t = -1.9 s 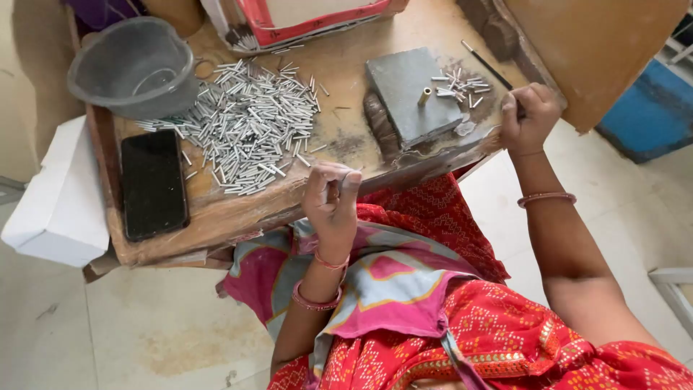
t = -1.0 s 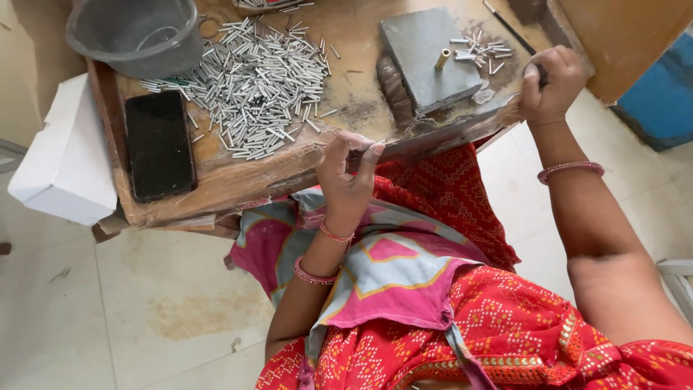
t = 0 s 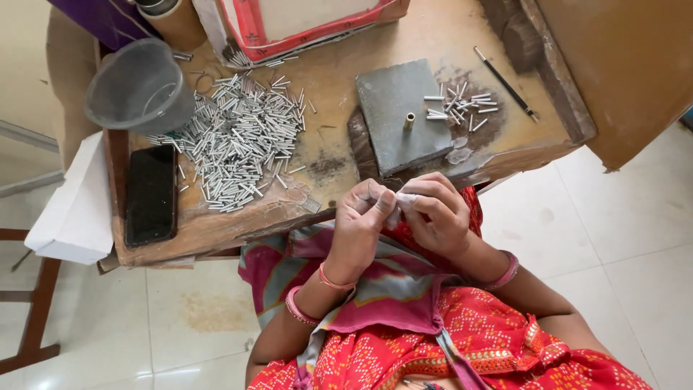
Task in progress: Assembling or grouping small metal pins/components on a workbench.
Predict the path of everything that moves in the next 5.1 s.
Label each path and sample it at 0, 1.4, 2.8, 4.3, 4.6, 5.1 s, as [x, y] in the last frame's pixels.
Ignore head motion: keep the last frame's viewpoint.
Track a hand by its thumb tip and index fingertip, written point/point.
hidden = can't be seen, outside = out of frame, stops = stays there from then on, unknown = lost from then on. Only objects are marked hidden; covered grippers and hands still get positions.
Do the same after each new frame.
small silver metal tube: [296, 170] [296, 170] [296, 170] hidden hidden [380, 216]
tuft of brown bristles: hidden hidden [390, 206] hidden hidden [411, 212]
left hand: [389, 193]/[386, 207] [344, 186]/[344, 157] [380, 205]/[373, 204] [388, 213]/[388, 203] [397, 221]/[392, 205] [397, 220]/[392, 218]
right hand: [404, 197]/[409, 194] [366, 176]/[363, 166] [397, 222]/[394, 201] [414, 200]/[407, 201] [416, 217]/[404, 204] [431, 215]/[427, 212]

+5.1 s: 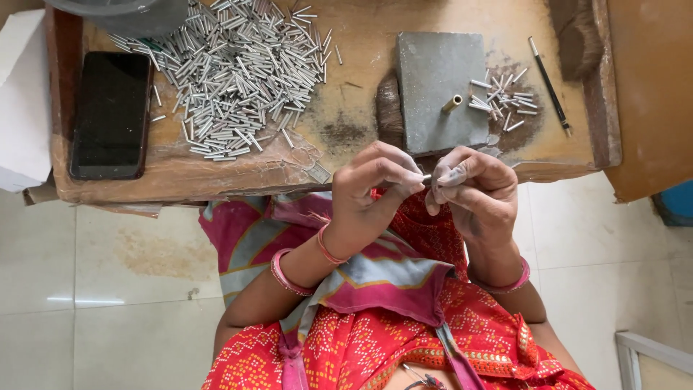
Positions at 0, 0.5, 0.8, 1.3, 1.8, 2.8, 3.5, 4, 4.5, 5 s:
left hand: [417, 184]/[416, 180] [421, 192]/[412, 184] [418, 184]/[408, 179] [424, 191]/[416, 182] [428, 188]/[414, 187] [430, 181]/[418, 184] [419, 192]/[389, 127] [372, 160]/[370, 109] [376, 157]/[378, 140] [402, 184]/[412, 147]
right hand: [452, 186]/[452, 181] [447, 187]/[446, 183] [433, 183]/[436, 177] [431, 188]/[440, 179] [430, 189]/[447, 180] [433, 182]/[444, 177] [516, 92]/[539, 83] [397, 138]/[389, 127] [389, 149]/[389, 142] [430, 167]/[430, 160]

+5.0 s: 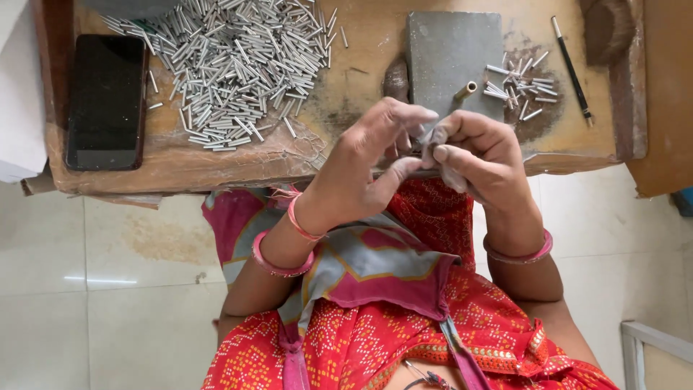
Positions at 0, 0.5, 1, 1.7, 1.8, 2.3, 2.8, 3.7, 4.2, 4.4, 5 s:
small silver metal tube: hidden hidden hidden hidden hidden hidden [386, 117] [423, 153] [444, 174] [444, 176] [441, 171]
tuft of brown bristles: hidden [433, 159] [402, 146] [402, 155] [405, 155] [419, 158] [425, 155] hidden hidden hidden hidden
left hand: [417, 162]/[430, 123] [421, 161]/[425, 157] [377, 143]/[379, 141] [400, 161]/[396, 162] [403, 159]/[398, 163] [290, 109]/[285, 93] [364, 130]/[374, 113] [442, 185]/[445, 167] [438, 180]/[428, 174] [436, 181]/[429, 173] [434, 177]/[425, 169]
right hand: [447, 146]/[447, 138] [432, 164]/[451, 151] [438, 138]/[443, 137] [402, 168]/[411, 153] [410, 168]/[417, 156] [430, 158]/[435, 154] [436, 155]/[446, 151] [450, 190]/[443, 173] [464, 179]/[463, 175] [465, 179]/[465, 173] [447, 172]/[453, 160]

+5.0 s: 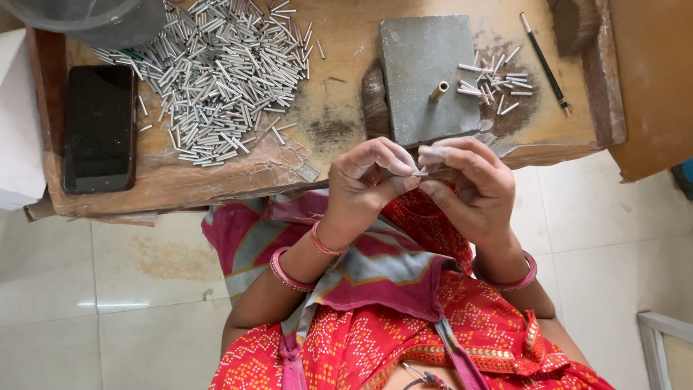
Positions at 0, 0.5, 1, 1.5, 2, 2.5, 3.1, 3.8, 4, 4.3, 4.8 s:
small silver metal tube: [420, 173] [425, 178] [424, 174] [429, 184] [426, 189] [429, 186] [422, 175] hidden hidden hidden hidden
left hand: [415, 180]/[405, 172] [416, 180]/[410, 177] [419, 177]/[408, 174] [424, 183]/[409, 185] [424, 187]/[409, 185] [427, 187]/[412, 190] [426, 189]/[413, 177] [366, 155]/[361, 91] [368, 144]/[363, 85] [360, 136]/[375, 115] [372, 136]/[371, 124]
right hand: [427, 175]/[430, 162] [430, 183]/[442, 156] [431, 174]/[442, 170] [431, 183]/[442, 182] [429, 188]/[439, 187] [430, 189]/[439, 188] [434, 190]/[433, 181] [397, 133]/[394, 127] [389, 127]/[384, 115] [386, 132]/[389, 121] [396, 130]/[399, 114]

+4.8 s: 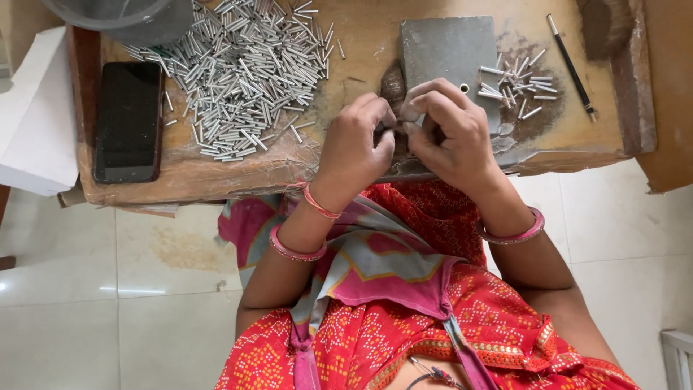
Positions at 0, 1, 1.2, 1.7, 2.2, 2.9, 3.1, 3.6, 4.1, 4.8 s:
small silver metal tube: [304, 125] [304, 125] [304, 125] [380, 134] [402, 146] [439, 167] [442, 175] [437, 173] [437, 175] [444, 178]
tuft of brown bristles: [397, 128] [418, 165] [422, 174] [420, 168] [429, 168] [444, 169] [448, 175] [451, 177] [453, 178] hidden
left hand: [387, 134]/[386, 122] [419, 171]/[419, 169] [375, 140]/[377, 139] [373, 137]/[375, 128] [425, 170]/[435, 160] [431, 174]/[428, 169] [431, 181]/[423, 175] [428, 179]/[419, 174] [428, 182]/[417, 175] [435, 182]/[427, 177]
right hand: [410, 129]/[414, 113] [427, 181]/[437, 169] [435, 172]/[439, 167] [431, 167]/[436, 162] [449, 157]/[436, 156] [459, 177]/[461, 173] [463, 178]/[461, 175] [450, 175]/[455, 170] [441, 188]/[468, 143] [446, 179]/[456, 168]

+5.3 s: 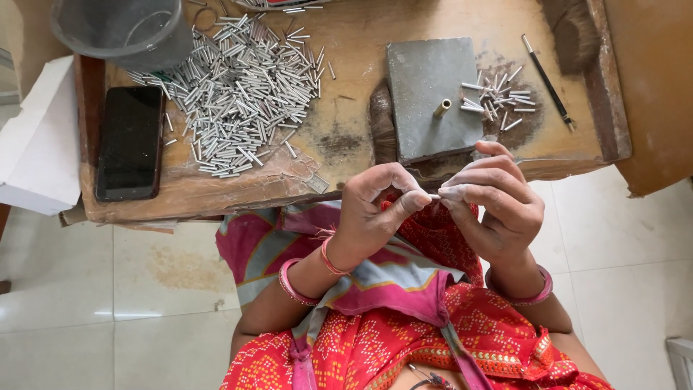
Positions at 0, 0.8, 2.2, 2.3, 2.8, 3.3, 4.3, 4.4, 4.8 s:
small silver metal tube: [433, 196] [416, 175] hidden hidden hidden hidden hidden hidden hidden
tuft of brown bristles: hidden hidden hidden hidden [412, 159] [413, 176] [351, 159] [369, 163] [393, 177]
left hand: [426, 195]/[417, 197] [412, 179]/[404, 186] [370, 147]/[379, 126] [379, 148]/[383, 129] [393, 155]/[393, 125] [396, 169]/[396, 166] [339, 156]/[335, 156] [355, 159]/[349, 158] [392, 180]/[390, 179]
right hand: [442, 196]/[452, 190] [422, 185]/[424, 172] [394, 144]/[392, 133] [394, 145]/[393, 134] [424, 154]/[424, 147] [412, 226]/[412, 219] [392, 163]/[392, 147] [394, 167]/[394, 146] [401, 189]/[404, 180]

